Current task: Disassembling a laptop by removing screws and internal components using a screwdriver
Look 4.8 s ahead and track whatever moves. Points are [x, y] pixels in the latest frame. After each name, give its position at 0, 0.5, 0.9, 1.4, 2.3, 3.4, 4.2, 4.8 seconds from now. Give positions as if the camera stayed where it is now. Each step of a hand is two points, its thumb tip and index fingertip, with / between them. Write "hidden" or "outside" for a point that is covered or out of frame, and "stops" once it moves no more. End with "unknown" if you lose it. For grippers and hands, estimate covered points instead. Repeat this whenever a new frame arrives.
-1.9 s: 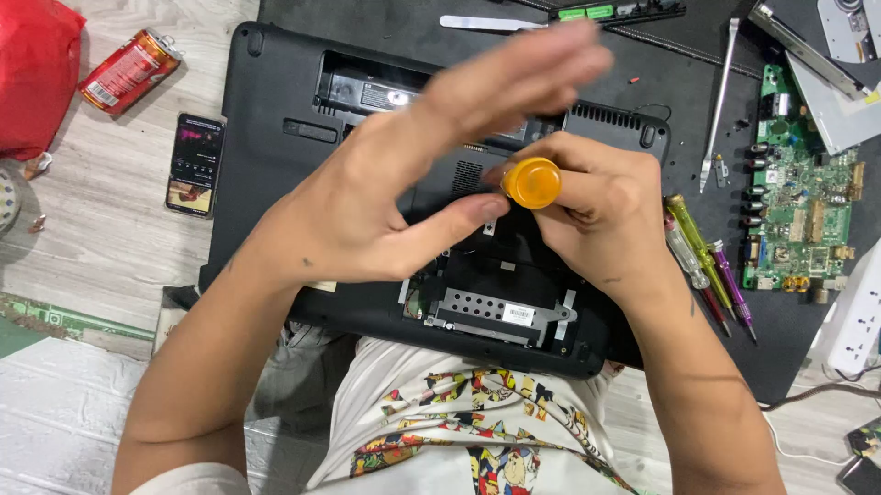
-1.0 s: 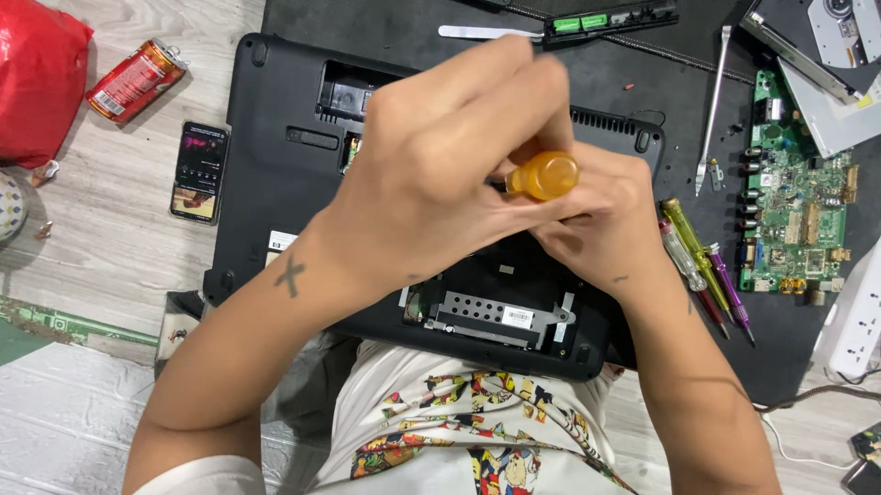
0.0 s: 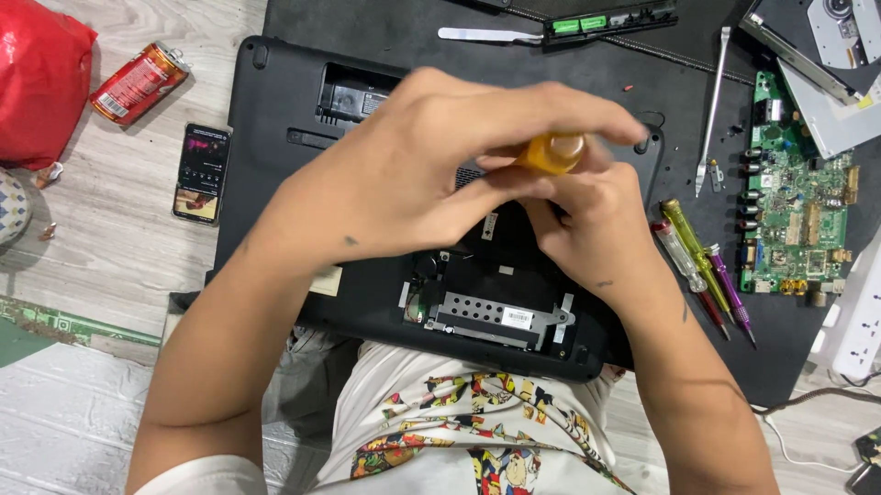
orange-handled screwdriver: [541, 157] [557, 148] [609, 100] [592, 121] [562, 154] [547, 160] [540, 203] [545, 225]
left hand: [524, 198]/[618, 142] [488, 233]/[536, 53] [459, 252]/[481, 167] [460, 252]/[500, 148] [493, 250]/[494, 156] [555, 195]/[582, 131] [539, 258]/[603, 125] [523, 246]/[604, 224]
right hand: [537, 198]/[517, 181] [529, 183]/[517, 164] [551, 159]/[545, 142] [535, 173]/[539, 154] [523, 187]/[523, 172] [532, 190]/[531, 175] [517, 234]/[521, 213] [517, 231]/[526, 219]

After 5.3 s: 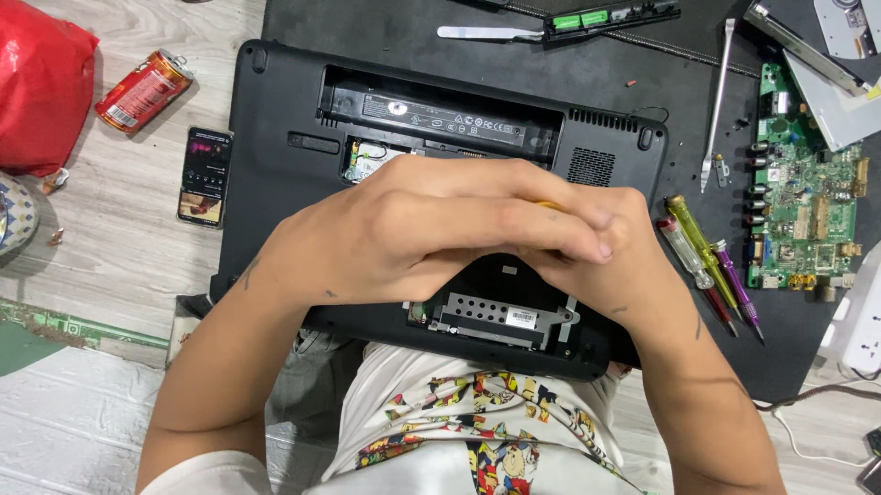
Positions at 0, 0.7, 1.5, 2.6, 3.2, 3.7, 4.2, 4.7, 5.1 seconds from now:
orange-handled screwdriver: [546, 208] [526, 229] [557, 226] [514, 217] [518, 207] [508, 202] [595, 108] [638, 86] [672, 182]
small black laptop access cover with white sticker: [474, 207] [474, 207] [474, 207] [474, 207] [474, 207] [474, 207] [477, 212] [503, 213] [495, 228]
left hand: [494, 259]/[582, 246] [517, 252]/[588, 217] [490, 244]/[630, 211] [502, 240]/[578, 204] [497, 240]/[582, 195] [487, 265]/[580, 101] [462, 250]/[500, 155] [467, 271]/[566, 151] [436, 280]/[562, 205]
right hand: [529, 244]/[527, 206] [538, 253]/[518, 229] [533, 241]/[534, 218] [519, 238]/[520, 232] [522, 242]/[495, 211] [519, 237]/[495, 214] [563, 193]/[557, 172] [638, 162]/[634, 139] [580, 239]/[598, 184]

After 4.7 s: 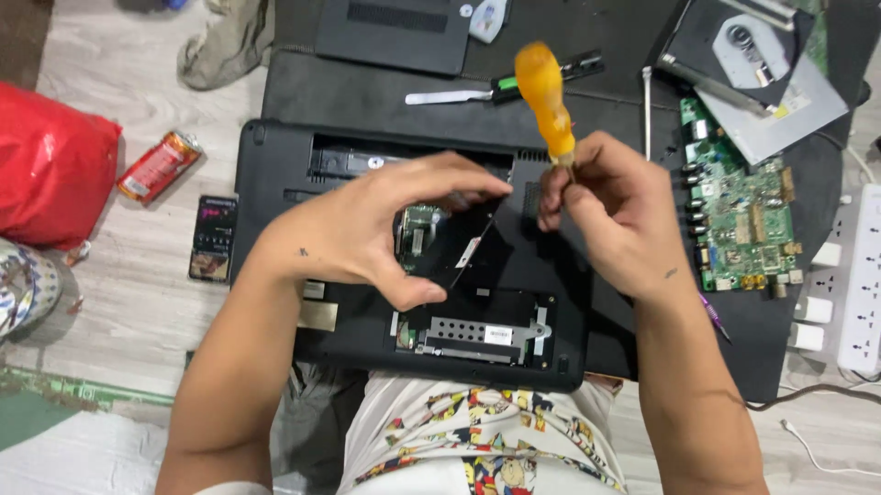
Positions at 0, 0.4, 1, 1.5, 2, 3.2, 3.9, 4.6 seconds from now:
orange-handled screwdriver: [557, 138] [592, 210] [582, 280] [580, 314] [574, 327] [608, 155] [604, 243] [587, 337]
small black laptop access cover with white sticker: [454, 245] [450, 258] [448, 270] [454, 276] [451, 286] [404, 234] [450, 250] [457, 279]
left hand: [431, 296]/[498, 193] [402, 303]/[496, 234] [400, 309]/[494, 263] [390, 328]/[491, 277] [390, 339]/[482, 289] [366, 280]/[443, 226] [429, 287]/[484, 234] [425, 349]/[488, 272]
right hand: [571, 196]/[561, 178] [529, 263]/[533, 216] [519, 301]/[521, 273] [515, 309]/[518, 288] [514, 321]/[516, 295] [593, 180]/[566, 174] [523, 268]/[534, 232] [520, 282]/[530, 262]

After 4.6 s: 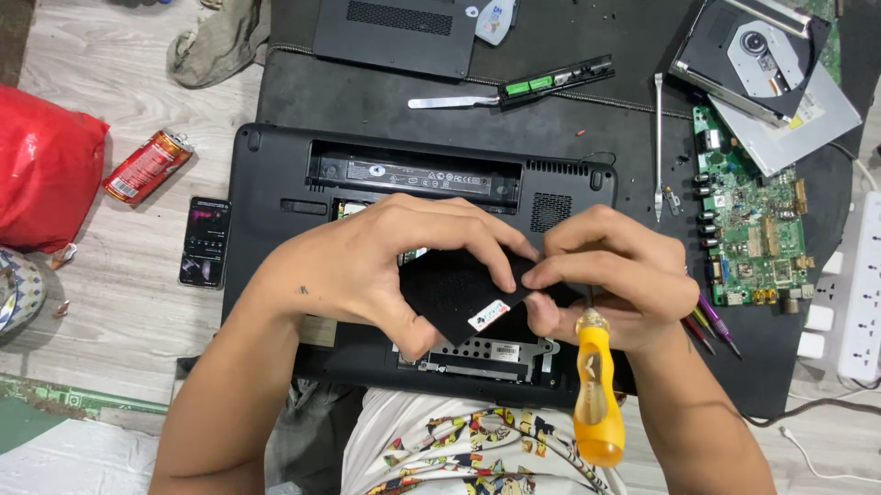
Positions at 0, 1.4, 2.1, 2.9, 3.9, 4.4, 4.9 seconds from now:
orange-handled screwdriver: [593, 351] [581, 303] [665, 229] [661, 243] [642, 193] stops
small black laptop access cover with white sticker: [461, 292] [442, 255] [448, 296] [450, 297] [453, 287] [454, 285] [444, 281]
left hand: [428, 365]/[493, 285] [471, 294]/[455, 258] [443, 307]/[453, 289] [462, 300]/[461, 285] [468, 285]/[466, 276] [484, 306]/[468, 283] [481, 305]/[455, 282]
right hand: [524, 293]/[535, 274] [504, 320]/[506, 277] [592, 283]/[606, 250] [568, 295]/[580, 268] [564, 262]/[579, 242] [560, 266]/[576, 220] [561, 263]/[557, 153]

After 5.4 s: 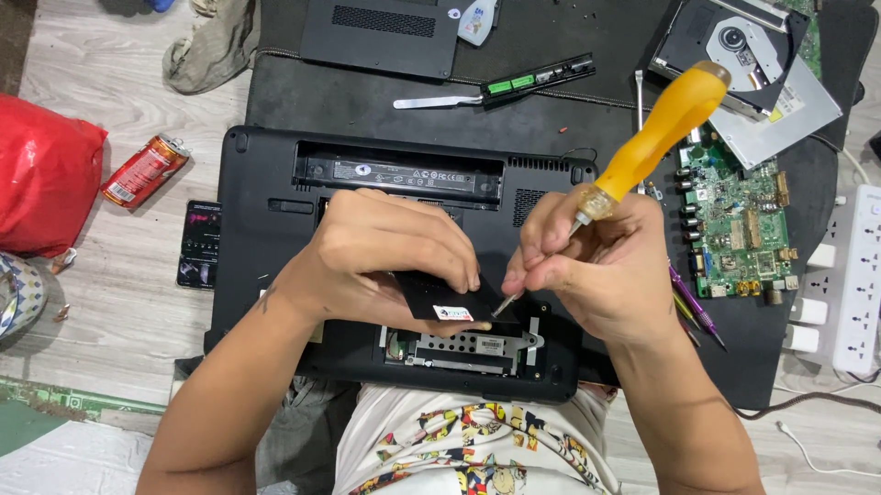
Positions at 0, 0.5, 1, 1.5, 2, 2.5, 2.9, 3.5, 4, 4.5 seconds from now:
orange-handled screwdriver: [611, 186] [620, 204] [632, 214] [639, 229] [610, 204] [597, 157] [501, 183] [645, 157] [725, 278] [655, 294]
small black laptop access cover with white sticker: [445, 296] [441, 300] [438, 296] [437, 290] [440, 292] [430, 238] [418, 245] [444, 256] [480, 217] [479, 216]
left hand: [468, 318]/[457, 291] [469, 316]/[456, 293] [467, 317]/[452, 291] [465, 313]/[447, 289] [447, 293]/[456, 286] [412, 273]/[442, 216] [435, 290]/[433, 233] [425, 235]/[443, 207] [489, 162]/[537, 154] [507, 294]/[534, 147]
right hand: [532, 277]/[560, 244] [524, 294]/[563, 257] [526, 301]/[558, 260] [535, 293]/[531, 182] [536, 286]/[564, 190] [540, 200]/[550, 148] [469, 212]/[474, 183] [600, 182]/[634, 123] [857, 322]/[739, 252] [656, 286]/[666, 271]

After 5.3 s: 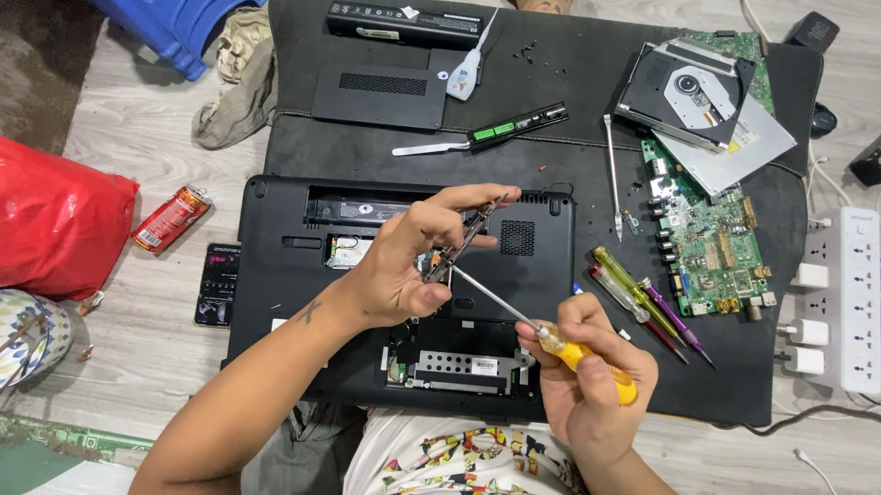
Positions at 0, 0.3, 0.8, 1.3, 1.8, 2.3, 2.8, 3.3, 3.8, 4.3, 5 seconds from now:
orange-handled screwdriver: [559, 344] [556, 342] [552, 325] [523, 344] [517, 349] [537, 345] [522, 354] [514, 355] [514, 351] [514, 347] [521, 349]
small black laptop access cover with white sticker: [458, 241] [458, 242] [457, 239] [457, 243] [461, 246] [464, 252] [470, 255] [475, 259] stops
left hand: [459, 295]/[459, 247] [459, 299]/[460, 247] [464, 320]/[447, 251] [459, 261]/[454, 257] [466, 259]/[452, 262] [470, 268]/[458, 268] [477, 269]/[461, 274] [481, 275]/[460, 278] [485, 277]/[468, 276] [484, 276]/[470, 274] [482, 282]/[477, 281]
right hand: [580, 356]/[563, 330] [578, 350]/[562, 324] [570, 344]/[540, 312] [542, 349]/[495, 336] [508, 377]/[527, 340] [529, 365]/[533, 335] [511, 374]/[510, 342] [504, 372]/[501, 348] [507, 367]/[501, 342] [518, 356]/[496, 333] [499, 358]/[497, 332]

